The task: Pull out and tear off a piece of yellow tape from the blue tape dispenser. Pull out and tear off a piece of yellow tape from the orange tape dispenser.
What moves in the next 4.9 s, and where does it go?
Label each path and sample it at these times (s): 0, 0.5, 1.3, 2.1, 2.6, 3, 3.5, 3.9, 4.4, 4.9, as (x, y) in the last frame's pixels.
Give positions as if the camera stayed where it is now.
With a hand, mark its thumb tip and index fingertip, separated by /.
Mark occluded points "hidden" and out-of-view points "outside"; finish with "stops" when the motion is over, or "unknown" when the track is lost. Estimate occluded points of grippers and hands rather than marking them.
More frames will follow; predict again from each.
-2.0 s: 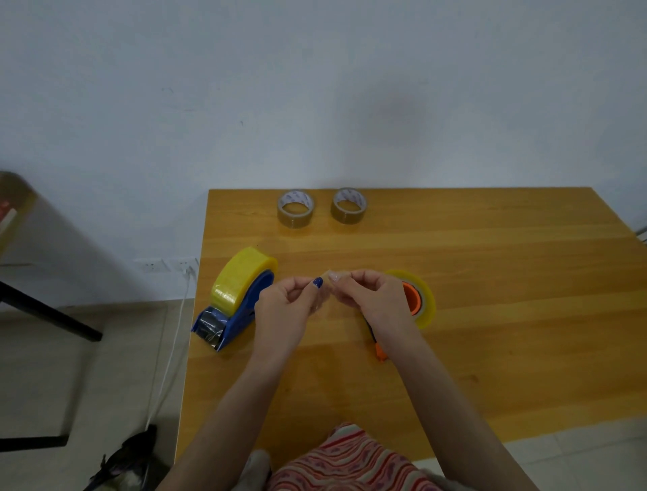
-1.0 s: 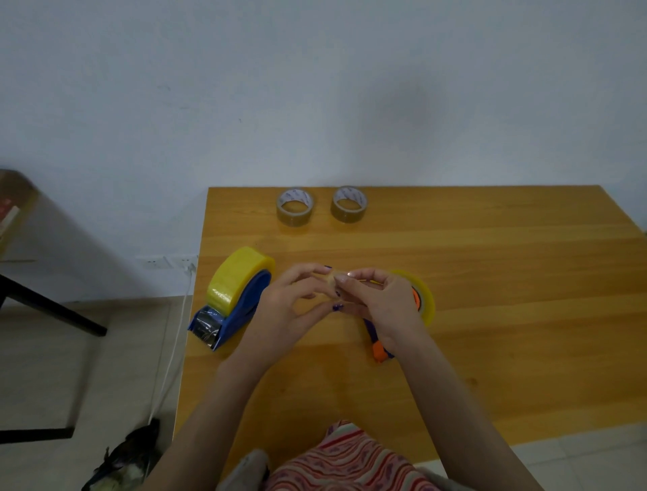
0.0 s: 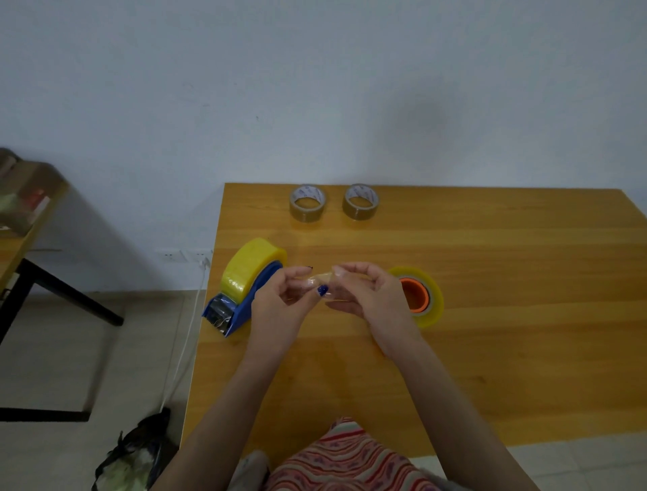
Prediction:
blue tape dispenser with yellow roll: (244, 284) (244, 284) (252, 279) (275, 262) (269, 261) stops
orange and navy tape dispenser: (411, 302) (411, 302) (411, 302) (411, 302) (411, 302) (411, 302) (419, 313) (420, 315) (426, 312) (425, 318)
yellow tape roll: (414, 297) (414, 297) (414, 297) (414, 297) (414, 297) (414, 297) (417, 298) (419, 300) (416, 288) (390, 298)
short piece of clear tape: (322, 281) (299, 340) (309, 357) stops
left hand: (322, 288)/(315, 270) (258, 307)/(255, 288) (269, 256)/(263, 254) (276, 235)/(271, 240) (317, 229)/(299, 202) (388, 315)/(371, 299) (399, 323)/(386, 306) (401, 326)/(381, 303) (393, 312)/(384, 313) (377, 315)/(385, 327)
right hand: (333, 271)/(336, 267) (301, 333)/(307, 306) (295, 273)/(296, 275) (287, 252)/(290, 248) (381, 253)/(376, 249) (444, 291)/(460, 287) (440, 299)/(438, 296) (440, 321)/(440, 310) (442, 283)/(435, 282) (398, 292)/(395, 294)

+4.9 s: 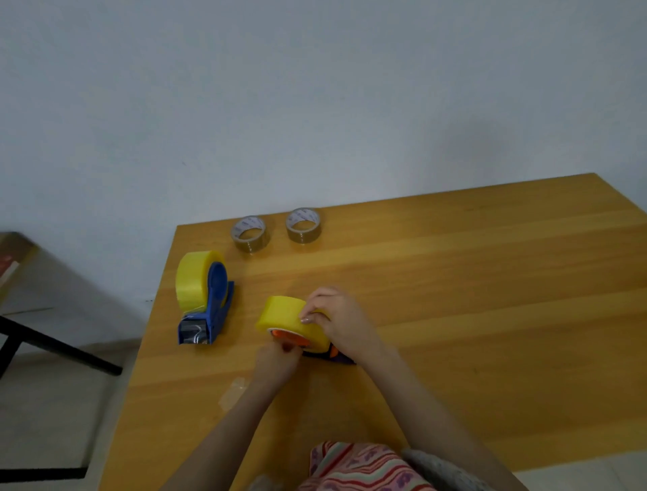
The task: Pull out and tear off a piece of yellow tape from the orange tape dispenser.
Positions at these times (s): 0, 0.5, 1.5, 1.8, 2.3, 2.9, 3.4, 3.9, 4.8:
orange and navy tape dispenser: (311, 342) (325, 353) (311, 370) (310, 361) (321, 312) (337, 362) (338, 373) (324, 385) (321, 394)
yellow tape roll: (294, 323) (303, 327) (294, 340) (284, 338) (278, 379) (300, 383) (302, 362) (315, 354) (298, 359)
left hand: (299, 342)/(304, 355) (314, 316)/(317, 326) (289, 336)/(288, 333) (281, 340)/(280, 332) (283, 381)/(293, 358) (310, 387)/(299, 347) (310, 354)/(313, 357) (321, 352)/(328, 346) (331, 369)/(314, 356)
right hand: (305, 316)/(303, 319) (318, 329)/(315, 330) (308, 323)/(300, 334) (313, 325)/(308, 333) (326, 296)/(324, 302) (324, 327)/(331, 343) (318, 337)/(316, 346) (328, 319)/(305, 346) (303, 333)/(317, 348)

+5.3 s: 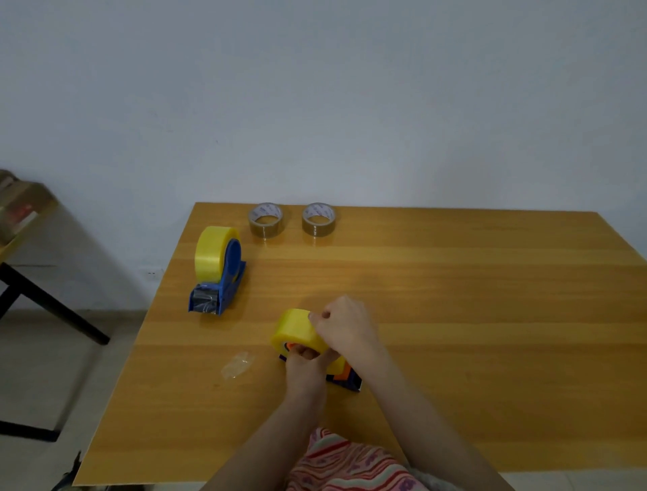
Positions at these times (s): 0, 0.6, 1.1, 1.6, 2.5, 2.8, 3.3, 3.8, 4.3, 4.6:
orange and navy tape dispenser: (328, 364) (333, 363) (322, 359) (323, 357) (322, 356) (322, 356) (323, 353) stops
yellow tape roll: (305, 339) (309, 340) (304, 329) (306, 332) (306, 330) (304, 329) (301, 326) (302, 328) (303, 324) (305, 323)
long strip of clear yellowish tape: hidden hidden hidden (338, 310) (386, 343) (403, 339) (388, 346) (386, 350) (407, 318) (428, 307)
left hand: (346, 348)/(328, 340) (270, 320)/(310, 324) (315, 421)/(309, 363) (299, 425)/(304, 370) (298, 417)/(305, 364) (292, 417)/(301, 363) (293, 401)/(300, 365) (293, 395)/(298, 362) (292, 388)/(303, 354) (291, 404)/(303, 357)
right hand: (313, 309)/(333, 331) (320, 315)/(337, 338) (320, 311)/(330, 335) (330, 298)/(351, 323) (412, 340)/(445, 358) (435, 321)/(464, 346) (422, 352)/(414, 364) (422, 354)/(417, 361) (456, 302)/(451, 315) (521, 298)/(488, 299)

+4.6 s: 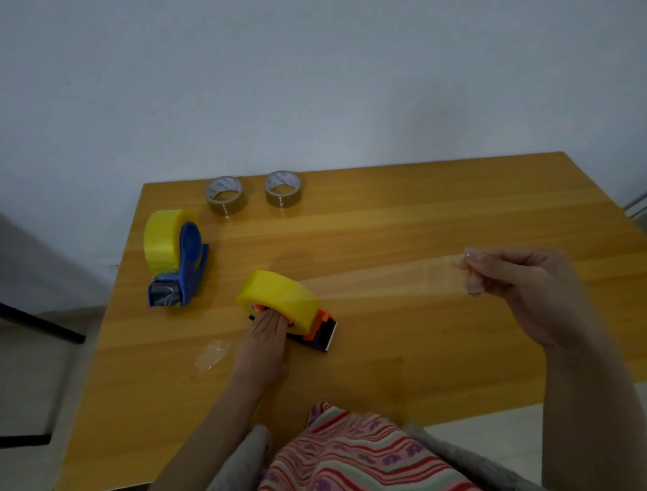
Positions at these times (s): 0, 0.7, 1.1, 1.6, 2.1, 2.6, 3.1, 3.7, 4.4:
orange and navy tape dispenser: (300, 325) (297, 323) (297, 326) (289, 314) (285, 308) (281, 304) (277, 302) (272, 299) (272, 303)
yellow tape roll: (279, 302) (275, 300) (275, 300) (261, 292) (257, 289) (251, 286) (246, 283) stops
long strip of clear yellowish tape: (394, 280) (378, 335) (377, 334) (357, 336) (349, 331) (341, 326) (329, 320) (314, 323) (315, 337)
left hand: (273, 384)/(280, 336) (294, 362)/(284, 344) (299, 319)/(293, 294) (242, 271)/(263, 268) (230, 265)/(259, 265) (221, 263)/(251, 262) (216, 263)/(247, 262) (208, 264)/(242, 262) (216, 263)/(244, 264)
right hand: (490, 263)/(457, 264) (417, 344)/(415, 354) (408, 338)/(407, 349) (385, 338)/(380, 348) (374, 334)/(369, 344) (362, 328)/(358, 340) (351, 326)/(347, 334) (329, 327)/(325, 338) (331, 343)/(324, 353)

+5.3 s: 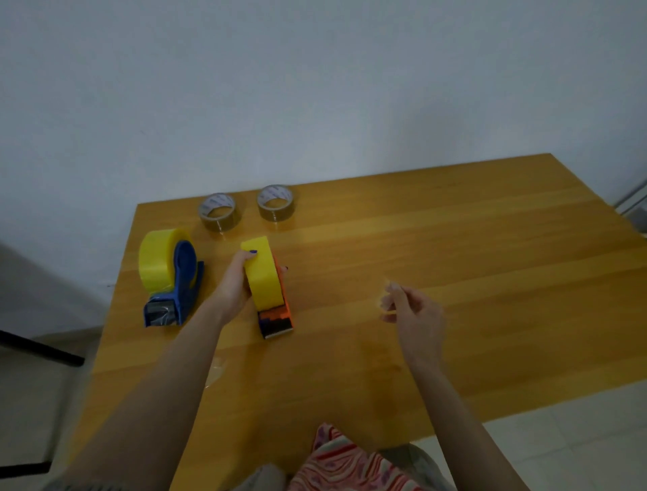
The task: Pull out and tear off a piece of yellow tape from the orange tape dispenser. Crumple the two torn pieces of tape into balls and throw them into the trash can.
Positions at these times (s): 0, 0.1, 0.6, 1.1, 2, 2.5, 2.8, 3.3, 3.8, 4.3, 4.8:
orange and navy tape dispenser: (274, 302) (271, 298) (248, 281) (262, 284) stops
yellow tape roll: (262, 273) (265, 269) (272, 273) (279, 276) stops
long strip of clear yellowish tape: (387, 298) (385, 297) (394, 304) (362, 296) (310, 271) (303, 284) (300, 282) (287, 234) (272, 248) (267, 239) (265, 261)
left hand: (257, 254)/(270, 253) (261, 247)/(275, 251) (305, 273)/(285, 280) (274, 249)/(251, 233) (200, 250)/(182, 263) (215, 278)/(190, 280) (213, 267)/(182, 262) (268, 239)/(279, 235) (251, 264)/(252, 254) (256, 269)/(251, 249) (253, 265)/(245, 258)
right hand: (395, 284)/(381, 298) (393, 284)/(380, 296) (402, 291)/(389, 306) (370, 281)/(358, 290) (315, 257)/(305, 267) (307, 271)/(297, 277) (302, 266)/(292, 273) (286, 214)/(289, 235) (278, 236)/(277, 257) (278, 239)/(283, 212) (265, 260)/(265, 260)

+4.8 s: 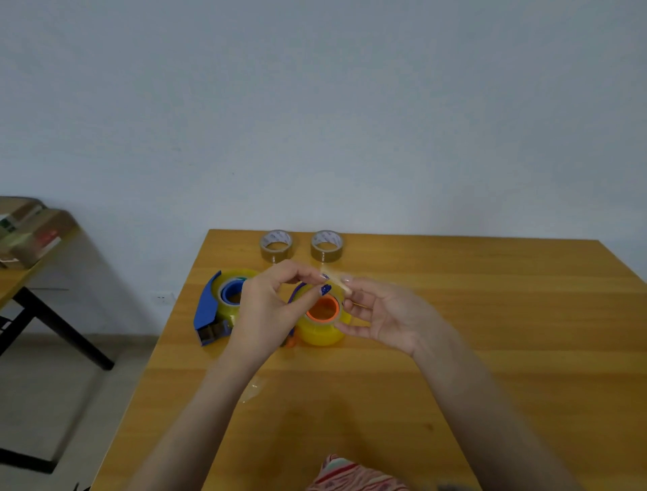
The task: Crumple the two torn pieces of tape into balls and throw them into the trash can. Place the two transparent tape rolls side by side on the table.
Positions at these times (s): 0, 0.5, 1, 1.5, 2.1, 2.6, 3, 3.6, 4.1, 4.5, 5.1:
short piece of clear tape: (251, 390) (251, 390) (251, 390) (251, 390) (246, 391) (209, 395) (24, 483) hidden hidden hidden hidden
long strip of clear yellowish tape: (337, 284) (331, 289) (315, 339) (251, 361) (249, 390) (212, 394) (35, 476) hidden hidden hidden hidden
left hand: (327, 286)/(325, 278) (333, 290)/(292, 283) (297, 340)/(298, 340) (233, 371)/(239, 370) (240, 398)/(236, 397) (207, 394)/(202, 389) outside outside outside outside (29, 448)/(33, 448)
right hand: (336, 284)/(335, 285) (328, 299)/(332, 296) (311, 335)/(328, 333) (255, 356)/(266, 349) (254, 379)/(260, 375) (211, 392)/(214, 379) (44, 482)/(42, 462) outside outside outside (38, 440)/(49, 446)

